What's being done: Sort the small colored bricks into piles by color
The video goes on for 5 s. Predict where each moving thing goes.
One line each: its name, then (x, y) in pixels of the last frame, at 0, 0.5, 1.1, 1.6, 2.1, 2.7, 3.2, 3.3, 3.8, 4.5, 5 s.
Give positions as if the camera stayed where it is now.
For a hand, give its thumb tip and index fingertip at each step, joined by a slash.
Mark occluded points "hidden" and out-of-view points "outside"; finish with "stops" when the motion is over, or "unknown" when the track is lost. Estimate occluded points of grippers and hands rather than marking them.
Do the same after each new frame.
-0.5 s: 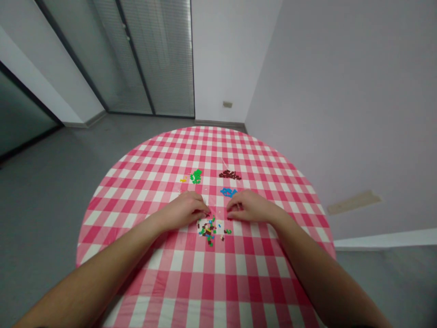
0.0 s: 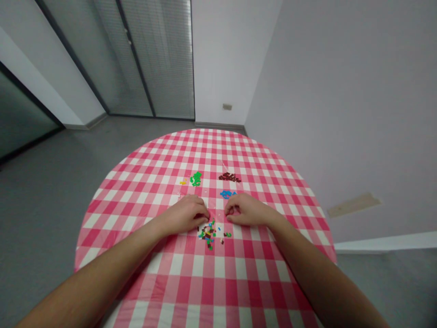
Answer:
small brown brick: (226, 214) (241, 183) (241, 182) (240, 181) (240, 181) (240, 181) (240, 181) hidden hidden hidden hidden
small brown brick: (208, 218) (209, 218) (210, 212) (209, 209) (208, 202) (210, 204) (218, 199) (230, 188) (242, 183) (241, 182) hidden
left hand: (208, 218)/(208, 222) (210, 218)/(210, 222) (205, 210)/(211, 212) (204, 209)/(211, 209) (208, 201)/(205, 202) (210, 207)/(206, 208) (209, 206)/(207, 208) (207, 205)/(206, 208) (205, 206)/(205, 209) (200, 208)/(204, 212) (195, 215)/(200, 221)
right hand: (233, 216)/(226, 219) (243, 183)/(239, 184) (242, 183)/(240, 185) (241, 182)/(240, 184) (226, 192)/(224, 192) (214, 207)/(210, 207) (222, 200)/(219, 200) (232, 190)/(230, 190) (242, 184)/(241, 187) (241, 182)/(241, 185) (235, 214)/(228, 217)

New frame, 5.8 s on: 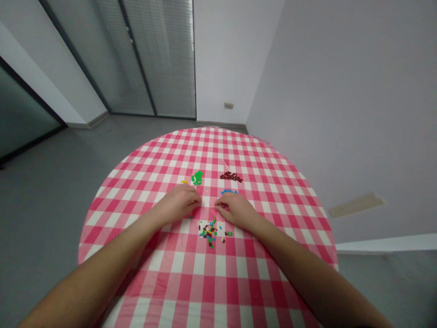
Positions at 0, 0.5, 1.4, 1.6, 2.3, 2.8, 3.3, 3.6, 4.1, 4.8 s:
left hand: (197, 205)/(201, 211) (209, 206)/(211, 210) (187, 207)/(189, 213) (185, 208)/(189, 214) (183, 215)/(189, 219) (186, 214)/(190, 218) (185, 215)/(189, 220) (188, 216)/(192, 221) (196, 207)/(198, 211) (200, 203)/(204, 207)
right hand: (217, 207)/(216, 208) (216, 205)/(214, 207) (213, 211)/(208, 211) (213, 212)/(204, 207) (212, 210)/(204, 207) (210, 210)/(203, 205) (210, 210)/(204, 206) (209, 212)/(202, 206) (208, 212)/(203, 204) (210, 209)/(205, 201)

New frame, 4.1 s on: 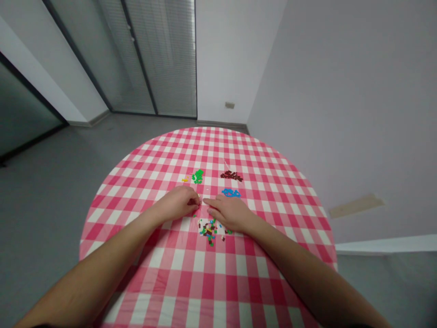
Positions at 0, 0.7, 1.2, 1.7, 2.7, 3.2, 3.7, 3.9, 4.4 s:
small green brick: (214, 220) (214, 220) (214, 220) (213, 222) (214, 227) (215, 213) (213, 205) (208, 199) (191, 185)
left hand: (196, 205)/(198, 209) (200, 201)/(204, 205) (198, 199)/(201, 202) (201, 198)/(201, 203) (202, 201)/(203, 205) (206, 203)/(206, 210) (211, 206)/(212, 210) (204, 198)/(206, 201) (190, 185)/(189, 186)
right hand: (208, 210)/(204, 202) (210, 207)/(205, 199) (216, 217)/(210, 219) (216, 223)/(212, 226) (219, 230)/(213, 230) (219, 216)/(216, 219) (214, 208)/(216, 209) (217, 206)/(216, 206) (219, 202)/(217, 203)

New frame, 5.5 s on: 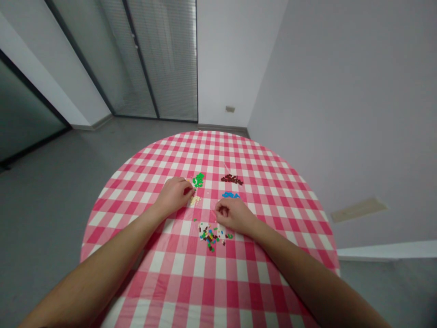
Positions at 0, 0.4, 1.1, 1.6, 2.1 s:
left hand: (193, 190)/(192, 192) (194, 191)/(195, 193) (194, 193)/(196, 196) (193, 188)/(194, 192) (208, 204)/(209, 207)

